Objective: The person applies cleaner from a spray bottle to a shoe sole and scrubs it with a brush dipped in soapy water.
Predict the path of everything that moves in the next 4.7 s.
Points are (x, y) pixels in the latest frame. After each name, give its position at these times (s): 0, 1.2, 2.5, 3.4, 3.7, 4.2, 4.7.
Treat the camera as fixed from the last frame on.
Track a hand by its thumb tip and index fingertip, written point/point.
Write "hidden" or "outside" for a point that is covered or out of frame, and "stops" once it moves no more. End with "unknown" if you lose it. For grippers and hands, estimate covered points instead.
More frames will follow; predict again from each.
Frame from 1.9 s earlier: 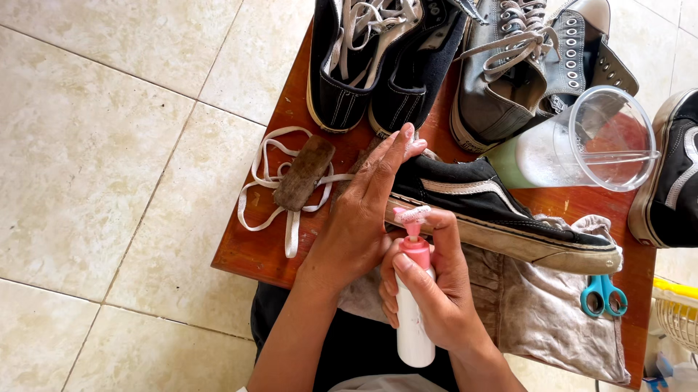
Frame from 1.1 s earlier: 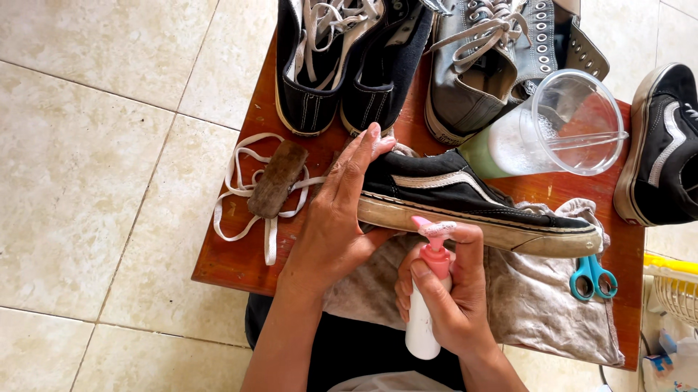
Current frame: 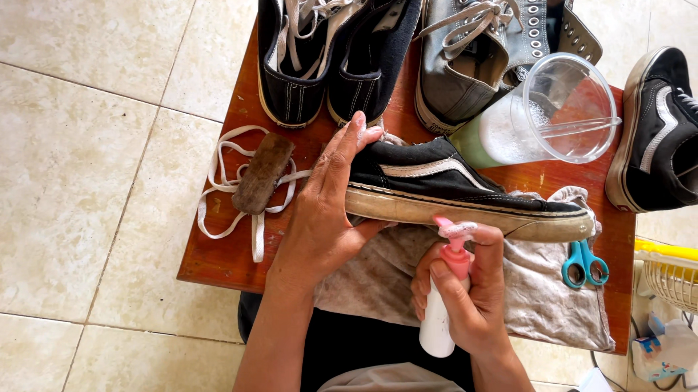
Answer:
white bottle with pink pump: (445, 299) (462, 293) (548, 309) (618, 135) (604, 143) stops
clear toothbrush: (576, 127) (576, 127) (576, 127) (576, 127) (576, 127) (575, 134) (634, 158)
left hand: (399, 218)/(356, 119) (399, 215)/(356, 116) (400, 214)/(359, 117) (383, 216)/(360, 124) (380, 212)/(382, 137) stops
right hand: (435, 265)/(450, 236) (461, 258)/(480, 235) (548, 292)/(620, 252) (591, 138)/outside (657, 140)/outside (627, 140)/(595, 133) outside

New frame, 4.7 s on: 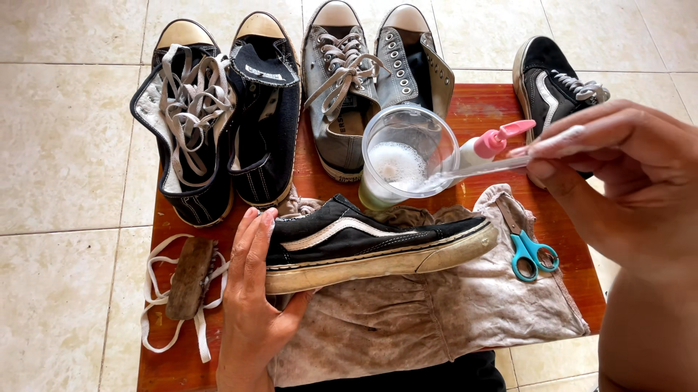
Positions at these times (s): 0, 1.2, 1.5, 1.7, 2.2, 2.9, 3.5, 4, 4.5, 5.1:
clear toothbrush: (491, 168) (522, 261) (481, 246) (498, 232) (481, 243) (504, 238) (478, 253) (504, 242) (466, 260) (510, 239)
black low-top sneaker with white stripe: (365, 244) (366, 249) (367, 247) (366, 247) (377, 252) (394, 249) (392, 244) (387, 244) stops
left hand: (309, 278)/(268, 217) (348, 279)/(308, 228) (345, 274)/(309, 226) (342, 274)/(306, 228) (372, 289)/(334, 234) (448, 275)/(437, 239) (448, 264)/(439, 230) (443, 263)/(441, 233) (432, 264)/(442, 231) (446, 265)/(444, 232)
right hand: (531, 167)/(552, 152) (564, 271)/(543, 266) (494, 223)/(515, 246) (517, 199)/(531, 229) (505, 206)/(507, 229) (540, 201)/(541, 232) (525, 217)/(529, 241) (544, 219)/(533, 233) (501, 222)/(508, 248) (550, 205)/(544, 229)

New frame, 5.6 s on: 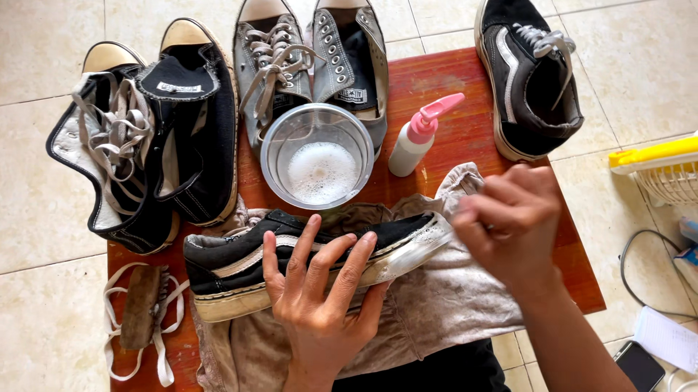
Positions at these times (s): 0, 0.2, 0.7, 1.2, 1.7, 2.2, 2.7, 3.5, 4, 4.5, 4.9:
clear toothbrush: (438, 241) (461, 227) (468, 218) (450, 229) (430, 245) (464, 222) (469, 235) (463, 232) (447, 248) (480, 219) (481, 217)
right hand: (471, 202)/(472, 224) (492, 183)/(486, 203) (498, 178)/(497, 203) (475, 192)/(468, 211) (454, 202)/(469, 231) (490, 179)/(491, 208) (499, 195)/(492, 215) (492, 200)/(488, 221) (474, 207)/(480, 235) (512, 181)/(509, 208) (509, 178)/(521, 216)

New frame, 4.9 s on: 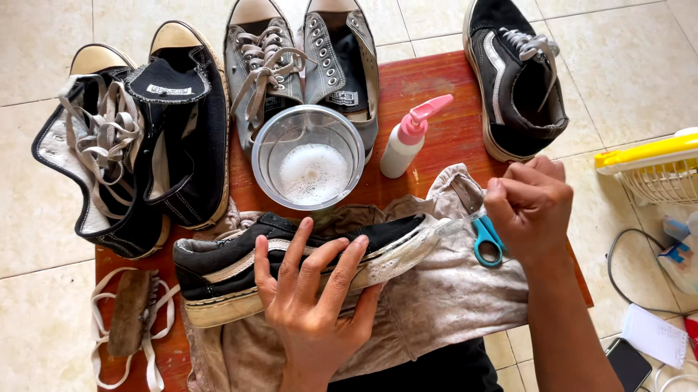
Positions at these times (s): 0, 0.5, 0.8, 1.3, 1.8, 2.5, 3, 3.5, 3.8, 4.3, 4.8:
clear toothbrush: (471, 217) (447, 242) (455, 230) (449, 227) (453, 221) (441, 238) (459, 214) (454, 224) (476, 214) (482, 222) (496, 219)
right hand: (498, 178)/(510, 215) (466, 204)/(467, 230) (475, 195)/(492, 229) (468, 187)/(474, 219) (474, 187)/(481, 217) (458, 196)/(459, 220) (479, 174)/(481, 204) (473, 190)/(474, 215) (482, 183)/(493, 221) (495, 202)/(467, 216) (529, 200)/(499, 232)

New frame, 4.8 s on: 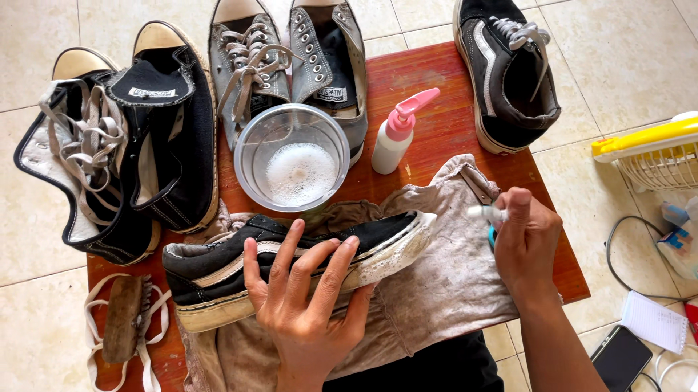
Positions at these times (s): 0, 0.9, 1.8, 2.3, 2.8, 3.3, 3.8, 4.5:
clear toothbrush: (491, 213) (513, 188) (451, 221) (457, 213) (432, 238) (443, 229) (456, 211) (448, 215)
teal-handled scissors: (492, 233) (513, 213) (544, 229) stops
right hand: (523, 193)/(494, 227) (506, 216)/(527, 220) (454, 194)/(496, 227) (485, 184)/(502, 221) (451, 203)/(461, 235) (463, 194)/(473, 227) (477, 176)/(499, 214) (465, 179)/(482, 218)

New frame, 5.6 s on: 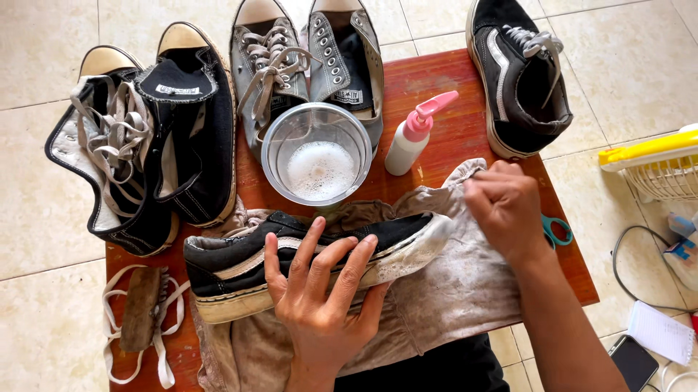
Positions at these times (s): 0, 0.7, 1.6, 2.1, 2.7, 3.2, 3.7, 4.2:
clear toothbrush: (458, 211) (454, 222) (459, 215) (448, 248) (481, 216) (446, 249) (462, 236) (479, 218)
right hand: (471, 182)/(487, 220) (467, 190)/(486, 228) (473, 185)/(495, 223) (465, 203)/(483, 240) (509, 185)/(525, 226) (474, 206)/(488, 244) (491, 198)/(503, 238) (518, 187)/(528, 227)

